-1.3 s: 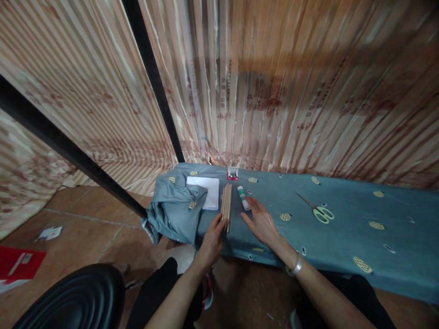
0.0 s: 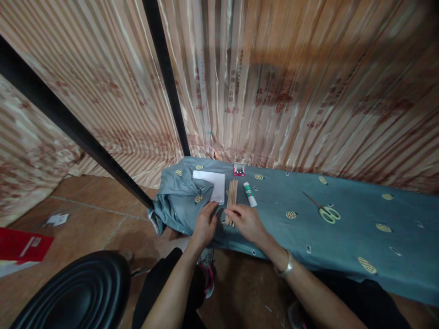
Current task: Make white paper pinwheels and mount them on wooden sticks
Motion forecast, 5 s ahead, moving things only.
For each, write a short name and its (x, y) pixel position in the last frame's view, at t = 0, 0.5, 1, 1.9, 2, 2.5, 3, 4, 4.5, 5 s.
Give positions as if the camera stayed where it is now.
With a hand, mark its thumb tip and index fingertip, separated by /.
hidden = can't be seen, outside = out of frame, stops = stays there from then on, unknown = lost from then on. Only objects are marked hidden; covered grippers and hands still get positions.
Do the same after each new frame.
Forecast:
white square paper sheet: (213, 185) (213, 185) (213, 178) (224, 182) (227, 184) (265, 210) (305, 207) (297, 221) (298, 228) (315, 215)
left hand: (213, 216)/(219, 204) (208, 208)/(210, 198) (208, 204)/(209, 194) (211, 203)/(211, 194) (212, 204)/(213, 195) (244, 212)/(246, 209) (280, 220)/(285, 215) (288, 238)/(293, 234) (277, 237)/(286, 229) (291, 216)/(291, 214)
right hand: (225, 209)/(224, 214) (216, 199)/(216, 198) (217, 194)/(215, 194) (222, 196)/(220, 198) (225, 198)/(223, 199) (282, 221)/(274, 217) (323, 228)/(313, 221) (316, 243)/(307, 240) (315, 251)/(310, 238) (355, 225)/(344, 219)

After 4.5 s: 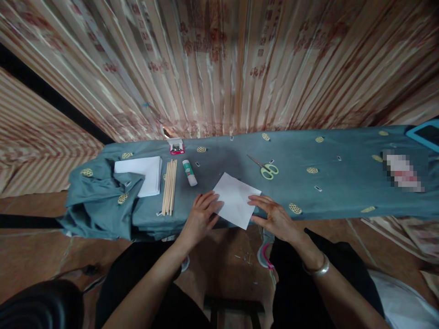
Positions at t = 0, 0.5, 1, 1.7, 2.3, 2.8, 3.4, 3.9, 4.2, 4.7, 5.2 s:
white square paper sheet: (235, 199) (240, 187) (238, 193) (236, 202) (236, 196) stops
left hand: (217, 214)/(224, 204) (218, 194)/(221, 191) (222, 197)/(219, 191) (216, 208)/(223, 200) (234, 225)/(242, 208) (235, 230)/(238, 208) (236, 231)/(237, 207) (223, 227)/(226, 207) (212, 227)/(216, 206) stops
right hand: (251, 216)/(246, 205) (272, 189)/(266, 182) (273, 184)/(272, 174) (250, 220)/(240, 217) (252, 205)/(248, 196) (250, 205)/(247, 198) (242, 207)/(242, 195) (249, 210)/(251, 193) (258, 213)/(259, 195) (269, 213)/(268, 192) (250, 204)/(251, 190)

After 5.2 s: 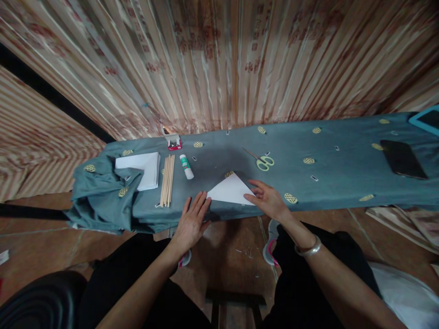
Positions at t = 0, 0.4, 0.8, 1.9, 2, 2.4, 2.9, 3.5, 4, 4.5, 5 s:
white square paper sheet: (232, 190) (250, 187) (236, 190) (233, 199) (232, 200) (228, 201) (232, 195) (229, 195) (228, 191) stops
left hand: (207, 218)/(211, 198) (207, 215)/(212, 198) (226, 211)/(235, 196) (218, 214)/(226, 192) (218, 211)/(221, 187) (237, 212)/(213, 175) (203, 202)/(221, 193) (217, 212)/(222, 210) (219, 211)/(232, 199) (229, 217)/(235, 200) (229, 218)/(235, 201)
right hand: (245, 195)/(246, 182) (262, 195)/(262, 184) (243, 204)/(245, 187) (247, 196)/(246, 181) (246, 194)/(244, 181) (233, 195)/(227, 181) (255, 196)/(243, 186) (249, 207)/(241, 206) (244, 192)/(242, 189) (243, 191)/(242, 185) (243, 191)/(242, 185)

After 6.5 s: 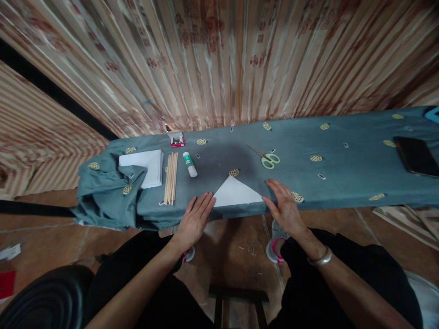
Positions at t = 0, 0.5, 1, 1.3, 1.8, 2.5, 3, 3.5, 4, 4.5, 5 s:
white square paper sheet: (233, 193) (232, 191) (234, 187) (237, 188) (232, 188) (244, 172) (238, 174) (244, 190) (239, 192) (225, 173) (222, 169)
green-handled scissors: (266, 158) (266, 158) (266, 158) (266, 158) (266, 158) (266, 158) (266, 158) (266, 158) (266, 158) (264, 158) (264, 174)
left hand: (205, 215)/(215, 199) (206, 215)/(215, 198) (219, 218)/(229, 202) (209, 221)/(222, 206) (204, 225)/(215, 208) (209, 218)/(210, 197) (208, 185)/(212, 186) (226, 201)/(230, 214) (229, 205)/(226, 212) (211, 180)/(209, 184) (204, 173)/(204, 177)
right hand: (265, 197)/(266, 182) (226, 200)/(232, 179) (244, 193)/(246, 175) (270, 193)/(274, 176) (252, 191)/(251, 183) (262, 183)/(260, 182) (261, 186)/(256, 185) (266, 191)/(262, 190) (265, 195)/(259, 197) (268, 164)/(269, 160) (268, 180)/(268, 172)

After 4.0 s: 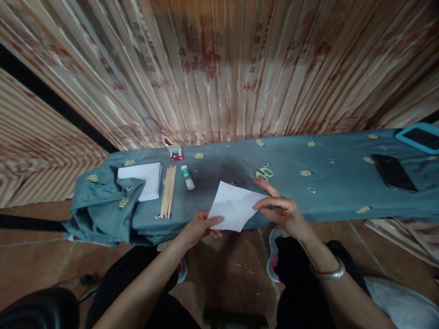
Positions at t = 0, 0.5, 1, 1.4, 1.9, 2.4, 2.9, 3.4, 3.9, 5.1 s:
white square paper sheet: (235, 206) (222, 187) (219, 183) (210, 175) (213, 175) (214, 178) (214, 178) (213, 178) (214, 178) (222, 184)
green-handled scissors: (260, 172) (259, 172) (259, 187) (254, 210) (241, 218) stops
left hand: (226, 218)/(223, 225) (209, 193)/(207, 197) (203, 187)/(202, 190) (195, 181)/(194, 184) (199, 183)/(198, 186) (201, 186)/(199, 190) (202, 186)/(199, 191) (201, 186)/(199, 191) (202, 187)/(199, 192) (207, 191)/(205, 198)
right hand: (259, 209)/(254, 210) (263, 178)/(263, 174) (263, 193)/(263, 186) (257, 214)/(250, 205) (239, 228)/(231, 218) (237, 227)/(229, 218) (238, 228)/(230, 218) (237, 227)/(230, 219) (234, 226)/(229, 220) (235, 226)/(232, 223)

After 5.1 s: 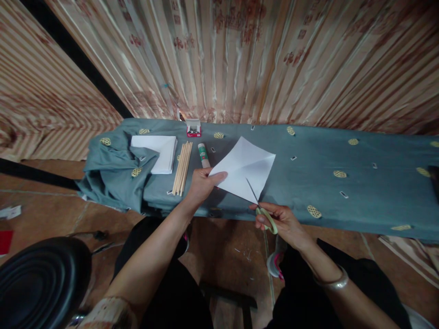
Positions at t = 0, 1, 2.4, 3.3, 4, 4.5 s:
white square paper sheet: (245, 169) (247, 172) (250, 195) (239, 171) (221, 153) (225, 155)
green-handled scissors: (261, 209) (263, 211) (303, 191) (267, 180) (243, 213) (243, 211)
left hand: (227, 174)/(222, 181) (230, 177)/(226, 182) (234, 193)/(229, 195) (244, 179)/(237, 169) (228, 166)/(221, 162) (230, 170)/(224, 164)
right hand: (255, 217)/(248, 212) (256, 216)/(251, 215) (286, 199)/(290, 181) (251, 184)/(256, 177) (234, 220)/(231, 218) (233, 214)/(231, 213)

